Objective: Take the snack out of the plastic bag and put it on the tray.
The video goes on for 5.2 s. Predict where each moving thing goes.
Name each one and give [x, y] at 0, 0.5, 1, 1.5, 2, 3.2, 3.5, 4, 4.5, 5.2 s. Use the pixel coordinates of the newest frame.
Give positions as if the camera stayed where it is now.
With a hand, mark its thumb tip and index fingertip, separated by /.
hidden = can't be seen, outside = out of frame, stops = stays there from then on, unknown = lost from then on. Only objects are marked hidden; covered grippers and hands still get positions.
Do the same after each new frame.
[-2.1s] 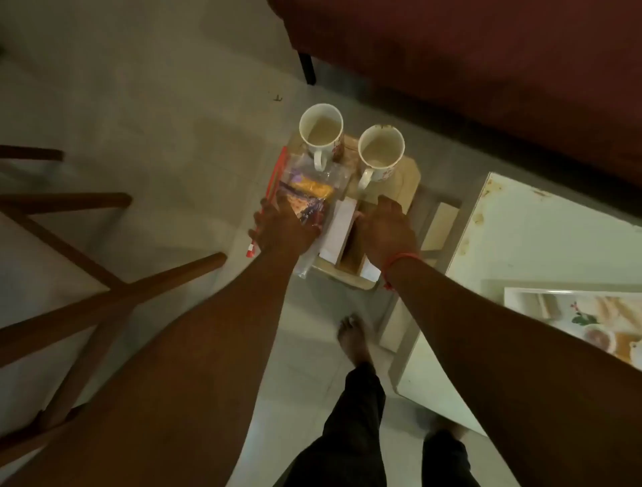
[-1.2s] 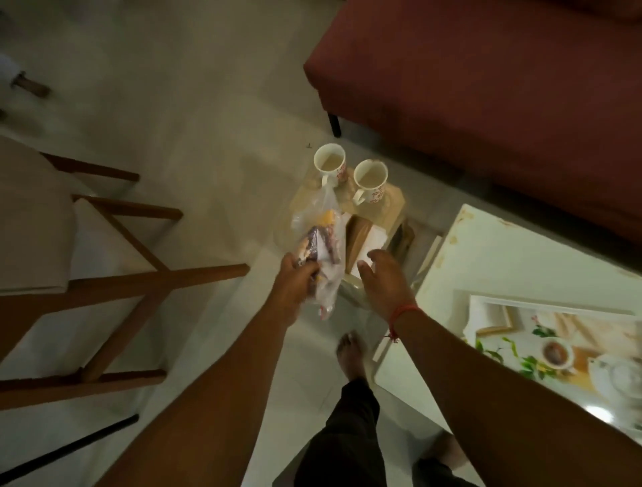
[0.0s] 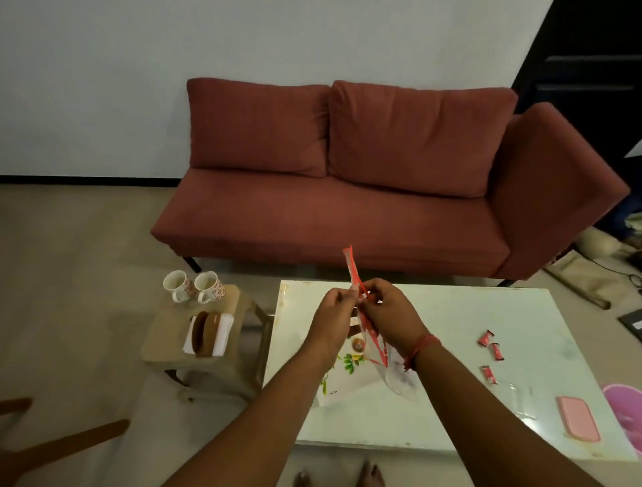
clear plastic bag with red zipper: [373, 331] [321, 369] [349, 320] [411, 322] [436, 341] [436, 281] [444, 295] [438, 314] [433, 296] [401, 306]
bunch of snack packets: [289, 340] [298, 396] [344, 349] [419, 348] [448, 349] [451, 307] [466, 310] [434, 326] [447, 300] [402, 346]
left hand: [353, 287]/[360, 295] [322, 294]/[328, 298] [329, 256]/[335, 259] [367, 250]/[372, 251] [443, 288]/[442, 279] [359, 274]/[361, 276] [406, 272]/[408, 272] [440, 265]/[438, 274] [413, 260]/[411, 272] [392, 245]/[396, 260]
right hand: [361, 295]/[355, 293] [337, 328]/[333, 317] [354, 337]/[361, 318] [438, 298]/[441, 300] [450, 289]/[441, 287] [511, 240]/[511, 234] [497, 237]/[499, 231] [493, 237]/[495, 233] [480, 227]/[480, 223] [403, 304]/[396, 254]

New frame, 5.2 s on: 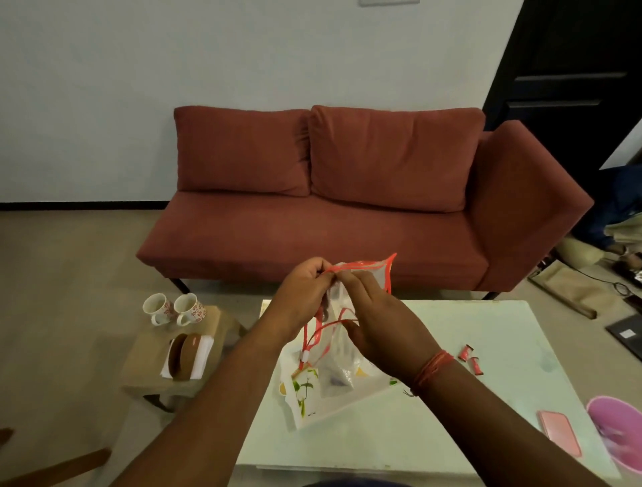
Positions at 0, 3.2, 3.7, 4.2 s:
clear plastic bag with red zipper: [341, 326] [386, 359] [377, 356] [378, 353]
bunch of snack packets: [341, 367] hidden hidden [336, 332]
left hand: [333, 268]/[338, 281] [393, 294]/[393, 293] [341, 283]/[346, 272] [295, 311]/[302, 322]

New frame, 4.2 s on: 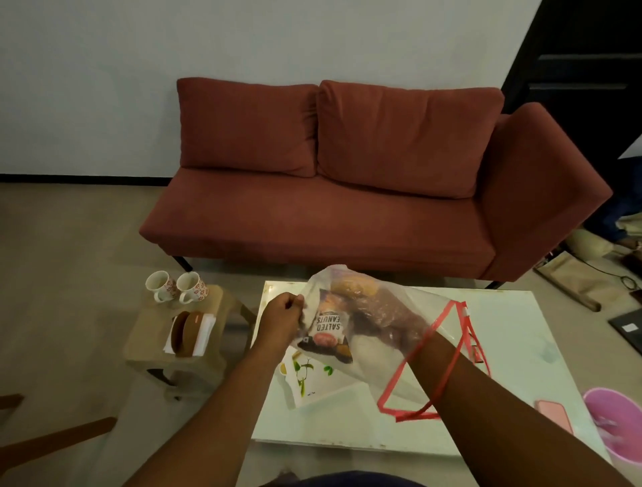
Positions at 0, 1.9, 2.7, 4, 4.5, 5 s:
clear plastic bag with red zipper: [381, 339] [330, 326] [380, 335] [339, 312] [328, 319] [356, 362]
bunch of snack packets: [339, 316] [393, 339] [405, 319] [367, 302] [368, 290] [361, 322]
left hand: [298, 295]/[305, 305] [250, 306]/[251, 311] [357, 337]/[354, 321] [324, 305]/[325, 292] [369, 315]/[362, 325] [347, 286]/[346, 289]
right hand: [373, 328]/[368, 330] [392, 330]/[379, 313] [412, 320]/[399, 316] [360, 306]/[357, 286] [372, 313]/[361, 290] [352, 339]/[350, 331]

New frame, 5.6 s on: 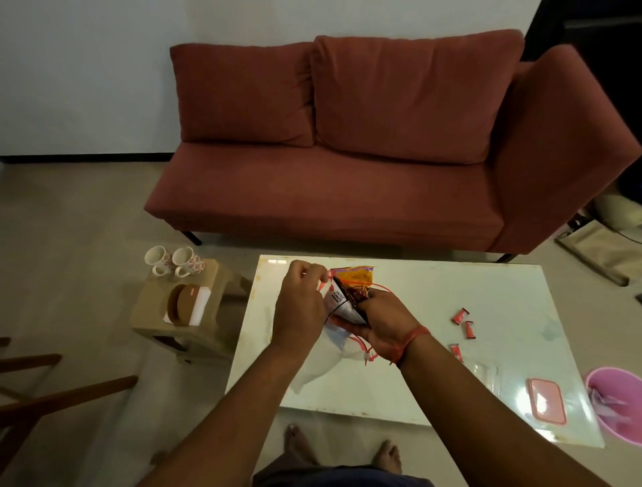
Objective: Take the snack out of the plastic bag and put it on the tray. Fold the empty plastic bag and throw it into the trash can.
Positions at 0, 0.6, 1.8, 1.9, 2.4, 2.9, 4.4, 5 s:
clear plastic bag with red zipper: [329, 346] [346, 342] [323, 340] [314, 331] [274, 283] [256, 293] [334, 295] [423, 304]
bunch of snack packets: [348, 293] [360, 306] [340, 270] [328, 267] [331, 254] [348, 314] [354, 327] [354, 327]
left hand: [322, 285]/[324, 278] [336, 293]/[349, 262] [313, 292]/[321, 266] [303, 291]/[313, 262] [265, 273]/[270, 253] [250, 293]/[255, 272] [321, 240]/[346, 240] [374, 266]/[370, 265]
right hand: [349, 308]/[335, 297] [358, 323]/[354, 313] [351, 289]/[356, 257] [348, 288]/[346, 252] [337, 270]/[331, 249] [354, 314]/[351, 312] [369, 245]/[362, 240] [486, 204]/[473, 202]

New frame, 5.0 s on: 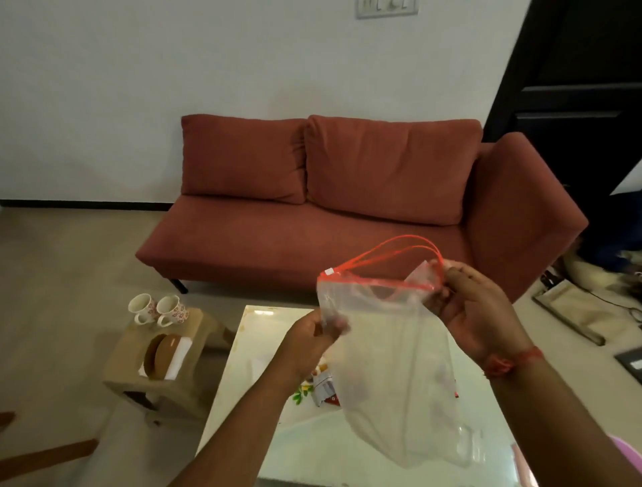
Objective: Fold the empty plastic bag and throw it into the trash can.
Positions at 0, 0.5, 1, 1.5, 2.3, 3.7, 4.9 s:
clear plastic bag with red zipper: [391, 356] [363, 361] [333, 330] [329, 313] [421, 317] [371, 313] [381, 302]
left hand: [348, 319]/[345, 318] [336, 301]/[328, 306] [293, 299]/[304, 309] [289, 289]/[274, 264] [351, 257]/[348, 266] [353, 240]/[353, 247] [350, 296]/[361, 271]
right hand: [440, 266]/[429, 264] [389, 356]/[401, 337] [387, 323]/[386, 319] [385, 315]/[389, 288] [492, 282]/[488, 288] [380, 298]/[378, 287] [412, 303]/[403, 290]

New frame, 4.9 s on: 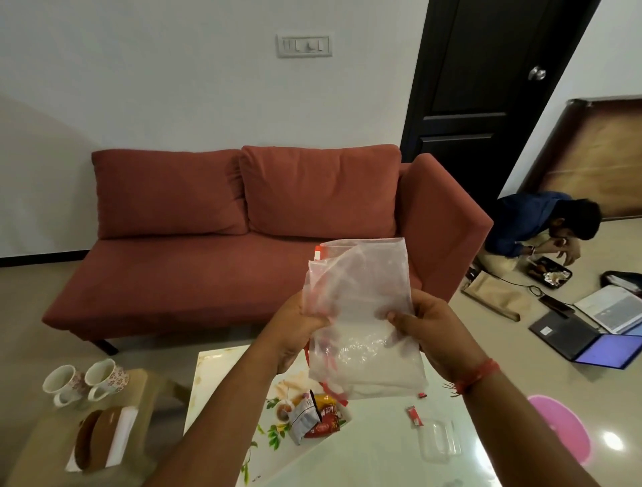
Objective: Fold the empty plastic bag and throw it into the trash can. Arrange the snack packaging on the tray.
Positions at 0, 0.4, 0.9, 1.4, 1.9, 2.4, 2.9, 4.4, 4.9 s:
clear plastic bag with red zipper: [363, 319] [390, 337] [400, 322] [395, 325] [484, 345] [595, 368] [574, 417] hidden hidden
left hand: [333, 319]/[340, 293] [349, 303]/[363, 308] [362, 307]/[375, 293] [379, 327]/[370, 290] [465, 314]/[460, 336] [569, 361]/[572, 355] [528, 395]/[538, 390] [300, 419]/[274, 408] [313, 439]/[298, 416]
right hand: [391, 314]/[381, 304] [416, 311]/[412, 316] [415, 323]/[405, 293] [418, 326]/[413, 299] [503, 347]/[508, 329] [615, 392]/[608, 380] [591, 437]/[586, 428] [334, 419]/[344, 394] [323, 419]/[304, 410]

